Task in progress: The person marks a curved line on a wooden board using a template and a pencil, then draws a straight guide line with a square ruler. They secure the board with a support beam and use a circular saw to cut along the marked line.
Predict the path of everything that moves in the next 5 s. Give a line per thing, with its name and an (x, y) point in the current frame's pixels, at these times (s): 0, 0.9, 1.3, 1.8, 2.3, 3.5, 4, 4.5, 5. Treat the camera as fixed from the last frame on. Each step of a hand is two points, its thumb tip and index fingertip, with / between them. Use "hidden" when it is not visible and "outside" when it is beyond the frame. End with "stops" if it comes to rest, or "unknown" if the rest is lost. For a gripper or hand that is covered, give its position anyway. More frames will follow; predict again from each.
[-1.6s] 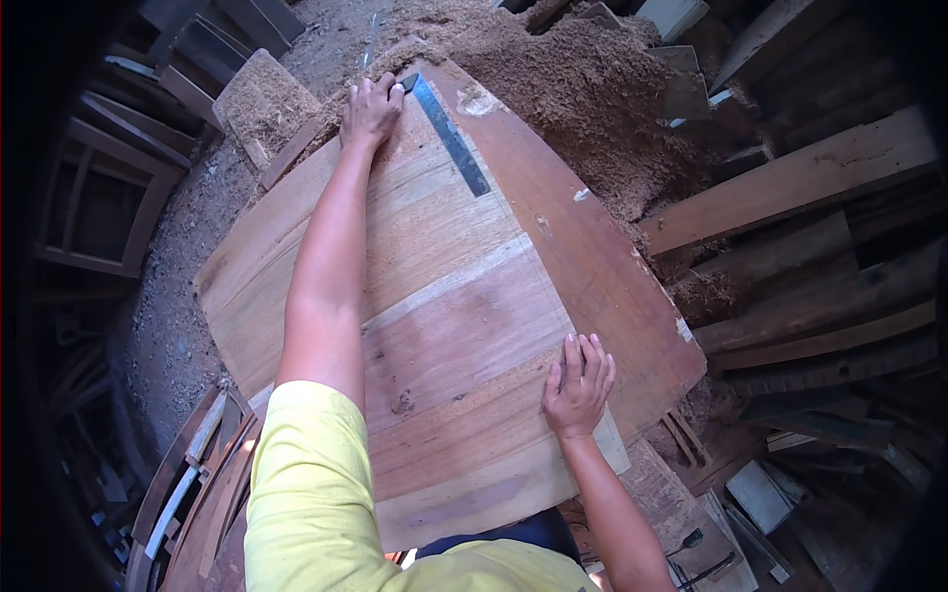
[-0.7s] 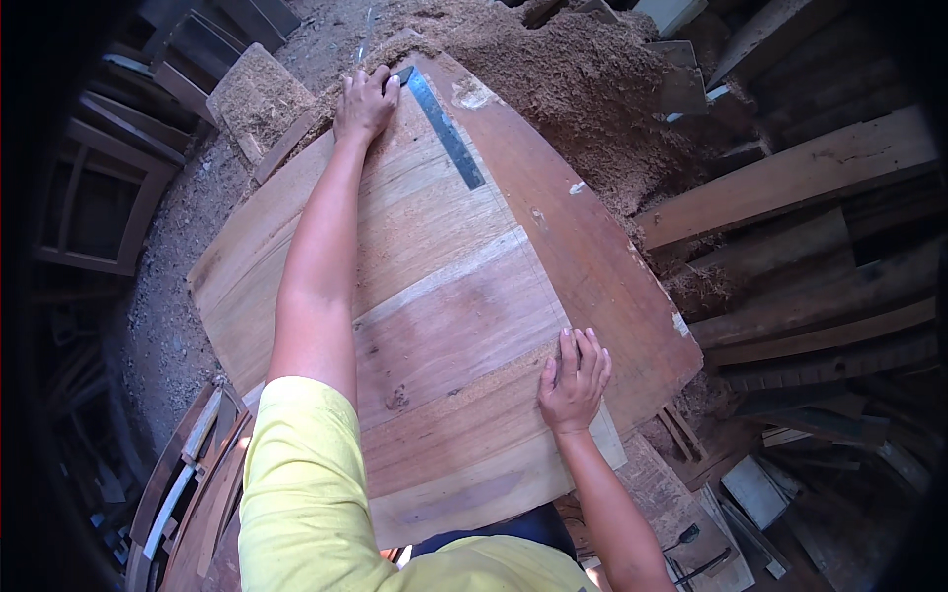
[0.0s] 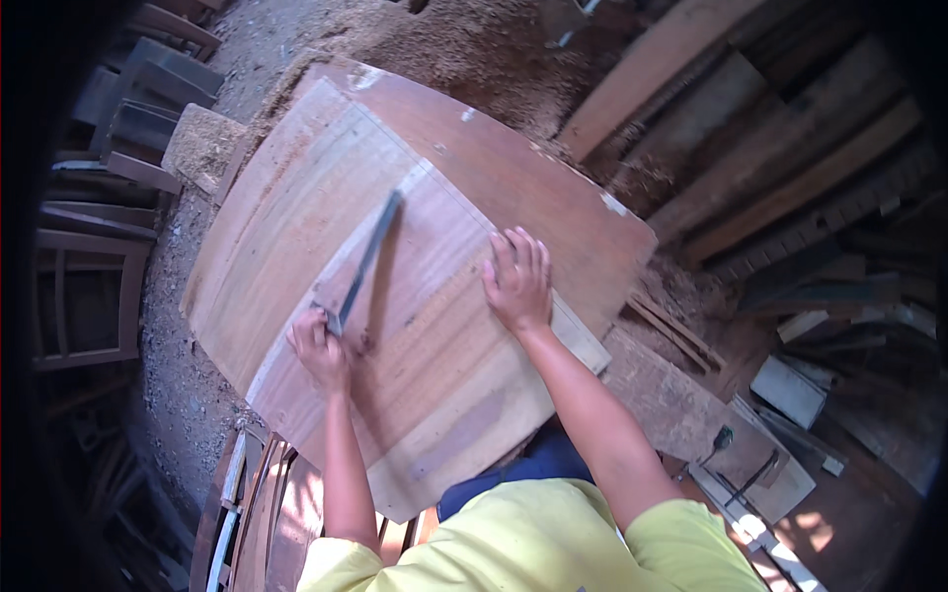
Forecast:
metal try square with black handle: (363, 269) (507, 387) (489, 361) (493, 353) (497, 360) (499, 358) (502, 355) (498, 360) (500, 362)
black pencil: hidden hidden hidden (620, 302) (579, 305) (583, 302) (586, 305) (549, 311) (557, 325)
left hand: (326, 322)/(324, 318) (486, 408)/(483, 392) (479, 384)/(474, 367) (471, 381)/(468, 364) (477, 383)/(472, 368) (482, 382)/(474, 367) (484, 386)/(486, 367) stops

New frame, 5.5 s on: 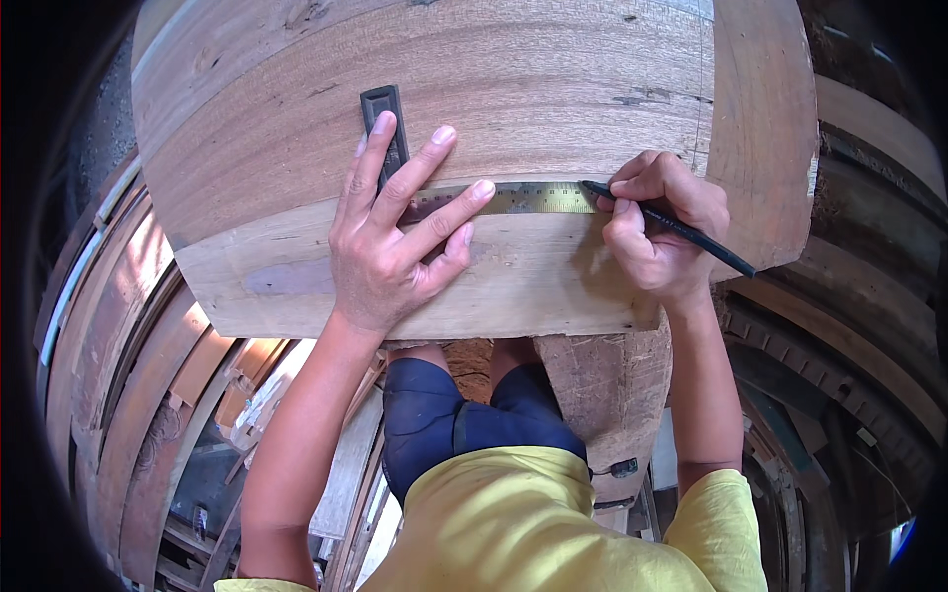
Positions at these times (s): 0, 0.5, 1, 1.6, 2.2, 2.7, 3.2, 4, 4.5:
metal try square with black handle: (514, 197) (513, 196) (513, 196) (513, 196) (518, 190) (502, 119) hidden hidden hidden
black pencil: (670, 223) (669, 220) (669, 219) (668, 220) (705, 180) (693, 249) (708, 199) hidden hidden
right hand: (627, 202)/(629, 198) (626, 197)/(628, 194) (623, 194)/(626, 192) (623, 195)/(624, 190) (683, 152)/(675, 144) (692, 224)/(720, 216) (698, 167)/(736, 157) unknown

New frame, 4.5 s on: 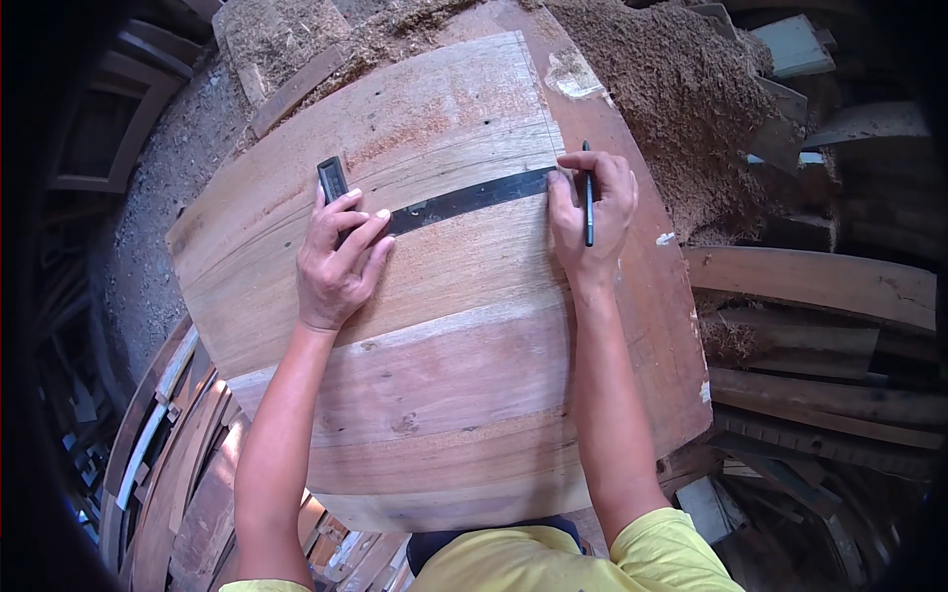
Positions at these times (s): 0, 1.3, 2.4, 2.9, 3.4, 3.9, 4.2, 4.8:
metal try square with black handle: (444, 206) (449, 203) (421, 212) (412, 214) stops
black pencil: (588, 194) (599, 194) (556, 188) (544, 184) (541, 183) stops
right hand: (560, 176)/(564, 165) (565, 176)/(579, 167) (517, 167)/(511, 157) (496, 182)/(505, 185) (493, 180)/(504, 184) (503, 186)/(503, 184) (494, 181)/(500, 183) (497, 179)/(501, 181)

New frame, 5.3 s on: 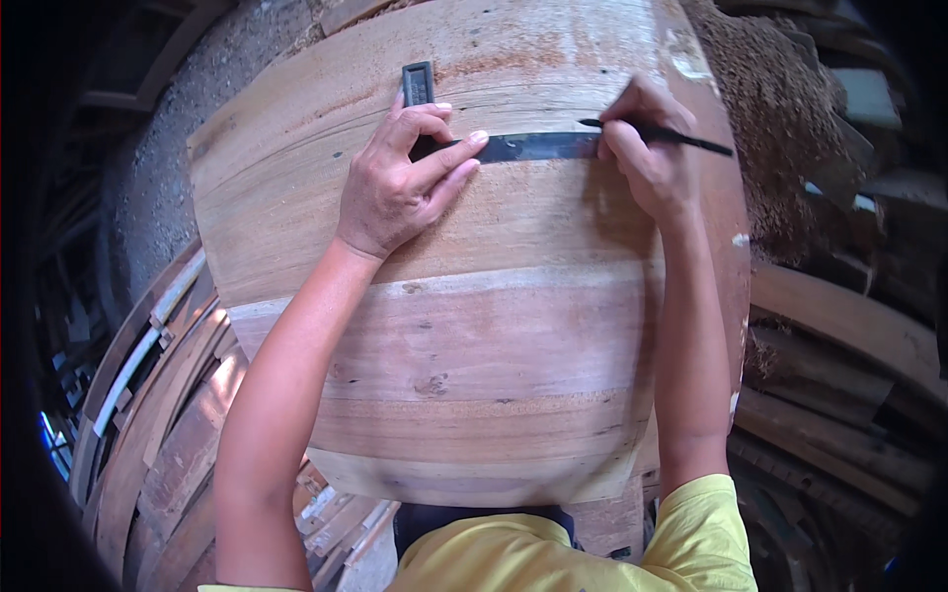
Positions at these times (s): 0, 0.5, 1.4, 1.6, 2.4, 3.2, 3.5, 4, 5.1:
metal try square with black handle: (518, 147) (522, 156) (437, 442) (434, 477) (629, 556) (611, 562) (610, 573) stops
black pencil: (658, 133) (733, 521) hidden hidden hidden hidden hidden hidden hidden
wide glued wooden panel: (440, 303) (440, 303) (440, 303) (440, 303) (440, 303) (451, 285) (419, 237) (482, 309) (494, 325)
left hand: (465, 164)/(486, 141) (464, 193)/(471, 158) (405, 439)/(423, 431) (427, 466)/(438, 461) (496, 517)/(507, 512) (352, 453)/(347, 448) (337, 418)/(313, 400) (400, 455)/(380, 427) (392, 459)/(390, 435)
right hand: (608, 125)/(607, 126) (705, 507)/(709, 496) unknown

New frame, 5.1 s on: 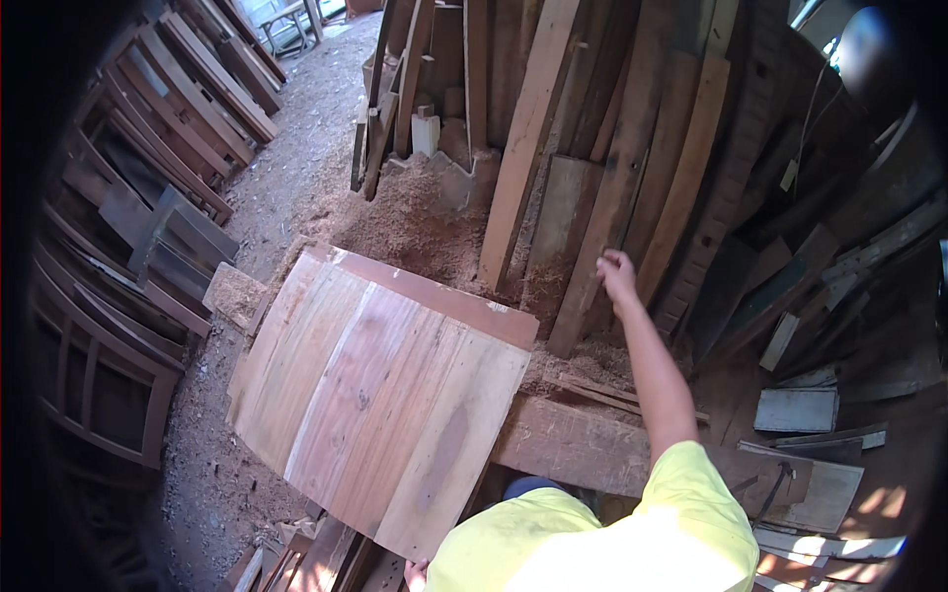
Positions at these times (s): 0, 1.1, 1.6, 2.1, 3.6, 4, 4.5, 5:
long wooden plank with dark knots: (619, 185) (650, 171) (685, 119) (530, 229) (421, 353) (468, 395) (479, 397) (479, 397)
left hand: (425, 553)/(418, 543) (403, 535)/(371, 531) (401, 536)/(369, 542) (398, 535)/(373, 536) (417, 566)/(395, 565) (414, 563)/(391, 557) (397, 548)/(372, 537) outside/(368, 587)
right hand: (597, 260)/(603, 252) (614, 221)/(626, 227) (667, 164)/(701, 160) (544, 278)/(558, 255) (458, 376)/(473, 374) (489, 426)/(496, 406) (685, 487)/(694, 483) (749, 500)/(758, 506)

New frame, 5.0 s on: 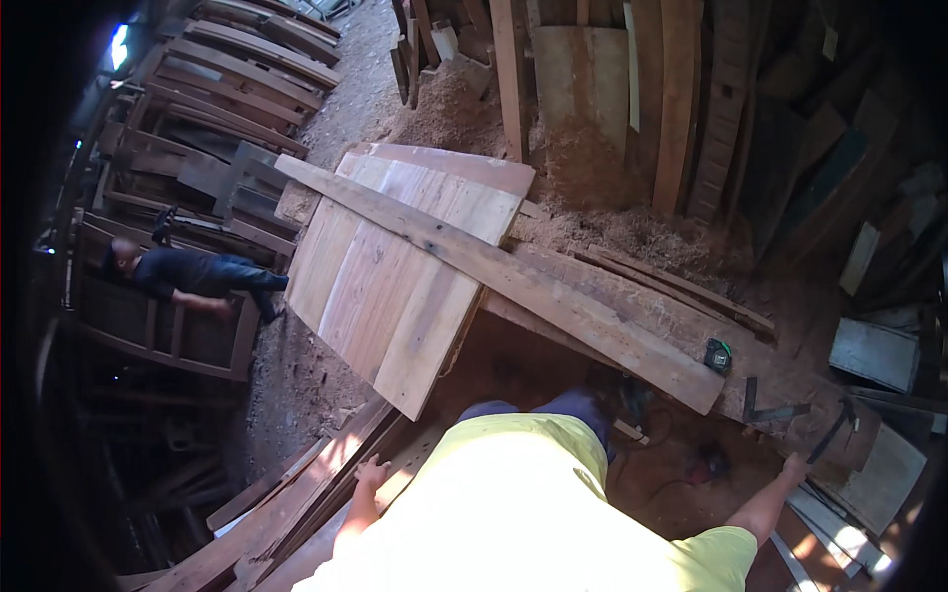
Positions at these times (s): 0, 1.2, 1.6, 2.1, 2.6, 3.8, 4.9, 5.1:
long wooden plank with dark knots: (481, 262) (481, 262) (481, 262) (474, 257) (436, 247) (472, 295) (480, 312) (476, 320)
claw hammer with dark handle: (827, 438) (485, 302) (388, 303) (404, 307) stops
green and black tape measure: (718, 357) (718, 357) (718, 357) (718, 357) (718, 357) (718, 357) (713, 363) (756, 421)
left hand: (374, 466)/(358, 454) (343, 397)/(333, 382) (318, 398)/(308, 382) (310, 286)/(309, 280) (327, 190)/(320, 186) (309, 199)/(309, 195) (321, 196)/(320, 190) (338, 187)/(337, 180)
right hand: (780, 455)/(789, 468) (508, 357)/(518, 346) (415, 347)/(418, 331) (511, 295)/(525, 313) (541, 317)/(549, 327) (508, 298)/(527, 303) (645, 339)/(661, 338) (742, 406)/(752, 397)

